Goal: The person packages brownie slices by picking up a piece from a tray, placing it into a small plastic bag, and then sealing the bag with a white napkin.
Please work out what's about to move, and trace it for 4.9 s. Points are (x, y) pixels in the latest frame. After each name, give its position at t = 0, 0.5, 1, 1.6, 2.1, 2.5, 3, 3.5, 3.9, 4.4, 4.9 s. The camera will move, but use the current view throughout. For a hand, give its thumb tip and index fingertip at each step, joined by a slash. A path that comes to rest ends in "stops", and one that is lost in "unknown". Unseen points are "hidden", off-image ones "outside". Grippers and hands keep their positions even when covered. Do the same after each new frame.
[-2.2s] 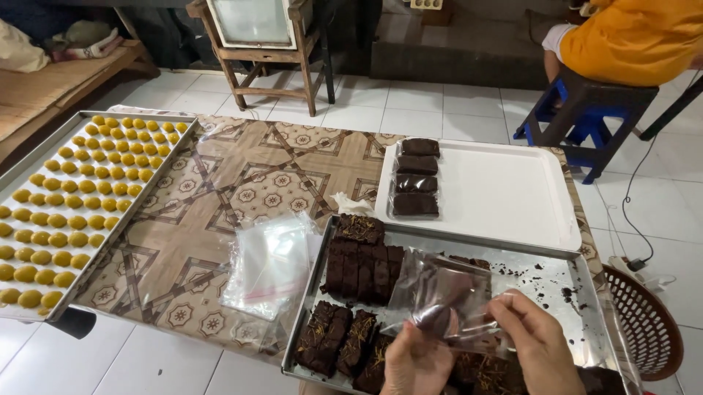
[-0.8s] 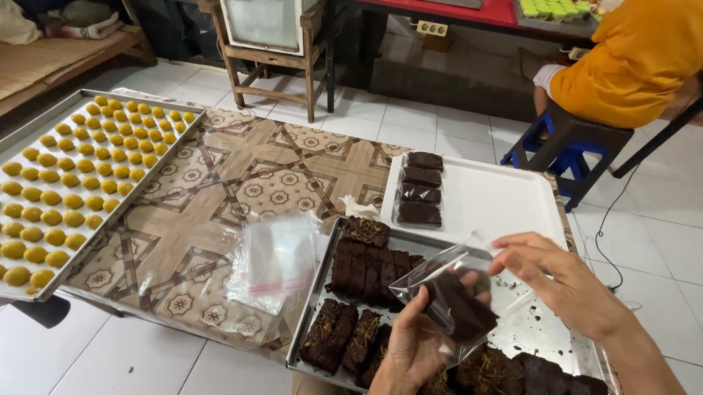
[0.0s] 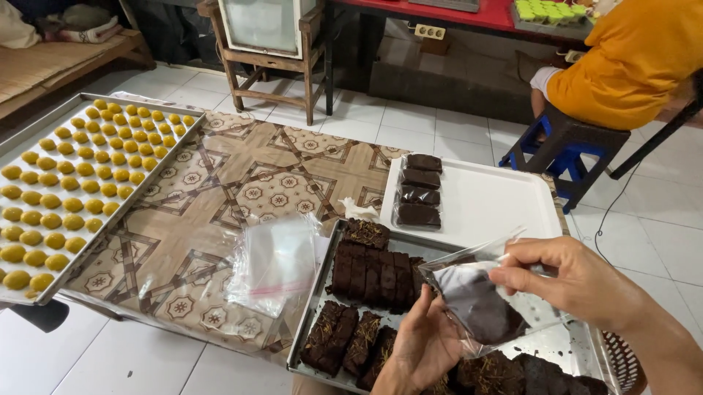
brownie slice in clear plastic bag: (479, 305) (466, 305) (459, 291) (477, 298) (502, 299) (523, 292) (508, 290) (490, 308) (487, 313) (472, 307) (482, 363)
left hand: (427, 285)/(471, 280) (417, 275)/(437, 258) (404, 259)/(420, 239) (431, 257)/(453, 244) (485, 260)/(493, 259) (500, 249)/(501, 258) (519, 259)/(517, 264) (532, 264)/(527, 268) (524, 261)/(518, 265) (444, 274)/(468, 272) (452, 291)/(468, 308)
right hand: (490, 278)/(507, 306) (503, 306)/(516, 316) (497, 313)/(500, 313) (514, 292)/(518, 302) (537, 295)/(541, 307) (586, 280)/(571, 250) (527, 290)/(525, 280) (494, 312)/(493, 289) (517, 299)/(485, 287) (533, 302)/(498, 287) (482, 279)/(484, 272)

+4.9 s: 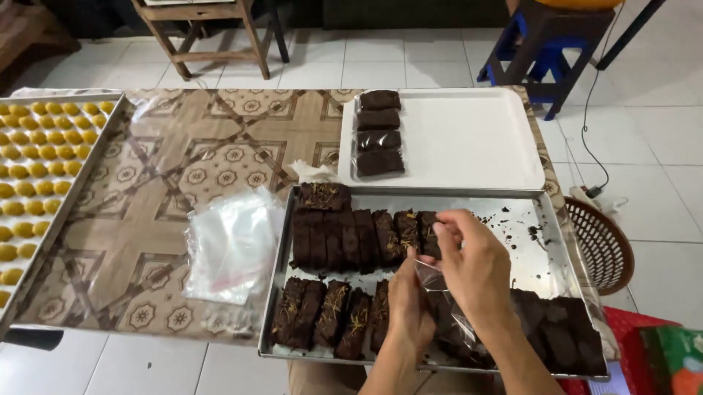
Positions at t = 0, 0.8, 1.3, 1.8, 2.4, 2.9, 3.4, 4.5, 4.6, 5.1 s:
brownie slice in clear plastic bag: (448, 318) (446, 274) (432, 268) (439, 253) (427, 247) (421, 242) (430, 250) (450, 258) (444, 256) (448, 261)
left hand: (413, 248)/(430, 262) (383, 232)/(449, 239) (437, 258)/(421, 236) (407, 267)/(400, 222) (394, 253)/(391, 216) (370, 242)/(375, 205) (368, 238)/(385, 209) (443, 272)/(403, 229) (434, 271)/(410, 228) (436, 266)/(435, 245)
right hand: (437, 232)/(440, 222) (489, 238)/(482, 251) (474, 276)/(463, 256) (479, 257)/(463, 247) (446, 299)/(441, 267) (454, 281)/(446, 258) (449, 310)/(450, 266) (439, 299)/(452, 286) (438, 304)/(441, 293) (436, 298)/(442, 292)

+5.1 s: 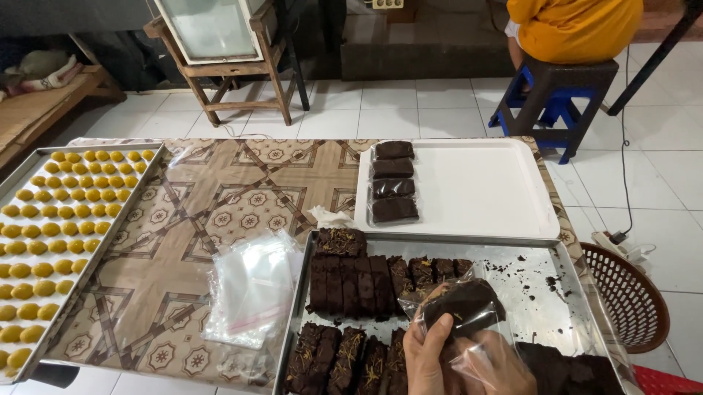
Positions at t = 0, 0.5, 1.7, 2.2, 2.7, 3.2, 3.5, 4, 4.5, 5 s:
brownie slice in clear plastic bag: (462, 309) (442, 291) (508, 333) (509, 329) (509, 330) (499, 326) (498, 326) (481, 317) (469, 315) (472, 313)
left hand: (450, 315)/(449, 293) (437, 305)/(431, 280) (487, 296)/(485, 278) (478, 286)/(485, 294) (491, 285)/(496, 287) (493, 289)/(501, 277) (487, 295)/(498, 280) (463, 295)/(474, 287) (447, 294)/(455, 284) (448, 294)/(457, 285)
right hand: (451, 348)/(457, 342) (498, 316)/(474, 314) (511, 311)/(525, 326) (514, 303)/(514, 315) (508, 297)/(512, 305) (507, 294)/(505, 271) (501, 291)/(501, 274) (556, 246)/(552, 251) (578, 274)/(574, 275) (595, 277)/(586, 262)

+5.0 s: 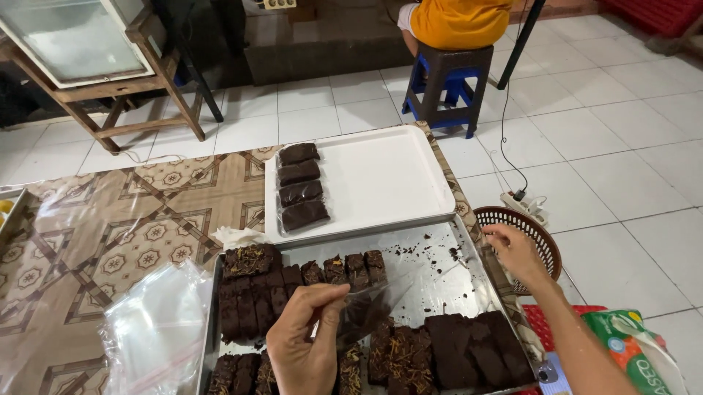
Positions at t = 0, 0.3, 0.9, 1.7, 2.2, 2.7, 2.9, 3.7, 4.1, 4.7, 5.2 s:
brownie slice in clear plastic bag: (362, 313) (366, 310) (343, 316) (353, 325) (355, 327) (357, 320) (342, 299) (385, 351) (354, 322) (372, 320) (374, 311)
left hand: (339, 300)/(346, 289) (341, 301)/(348, 287) (295, 309)/(296, 294) (308, 305)/(317, 311) (309, 299)/(318, 307) (317, 302)/(324, 303) (299, 301)/(309, 299) (337, 328)/(333, 329) (317, 306)/(314, 309) (338, 306)/(342, 306) (341, 305)/(334, 325)
right hand: (491, 241)/(483, 229) (452, 260)/(436, 243) (394, 273)/(385, 271) (394, 262)/(377, 254) (384, 284)/(378, 281) (399, 275)/(393, 247) (392, 298)/(394, 267) (387, 318)/(345, 341) (404, 320)/(391, 299) (402, 292)/(399, 288) (406, 285)/(415, 285)

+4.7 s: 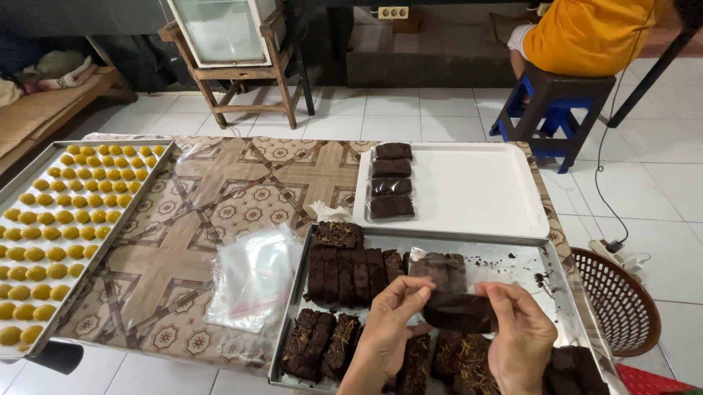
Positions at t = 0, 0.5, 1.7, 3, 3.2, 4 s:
brownie slice in clear plastic bag: (457, 308) (460, 301) (453, 288) (441, 296) (431, 295) (466, 323)
left hand: (428, 286)/(430, 288) (430, 287)/(421, 302) (422, 287)/(413, 303) (407, 280)/(412, 274) (406, 281)/(409, 272) (453, 310)/(445, 295)
right hand: (491, 291)/(489, 287) (496, 286)/(505, 288) (495, 295)/(503, 304) (494, 294)/(486, 276) (452, 336)/(443, 286) (488, 310)/(473, 278)

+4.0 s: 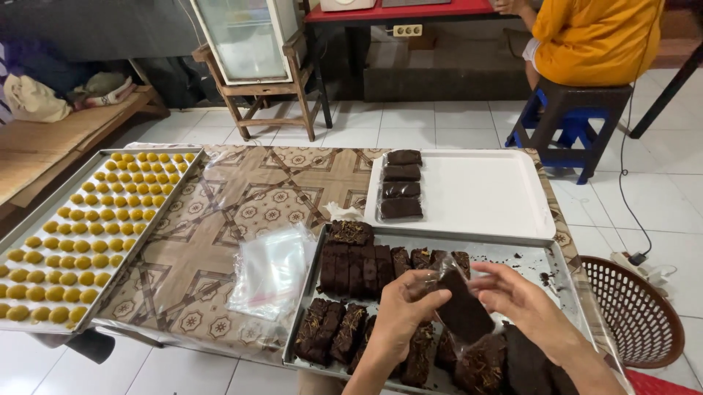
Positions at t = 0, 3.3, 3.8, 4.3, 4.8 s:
brownie slice in clear plastic bag: (461, 305) (440, 148) stops
left hand: (447, 290)/(442, 279) (241, 248)/(237, 240) (394, 179)/(385, 171) (395, 161)/(385, 154) (392, 185)/(380, 172)
right hand: (482, 294)/(470, 267) (404, 178)/(422, 169) (406, 188)/(420, 176) (413, 176)/(423, 160) (413, 181)/(424, 160)

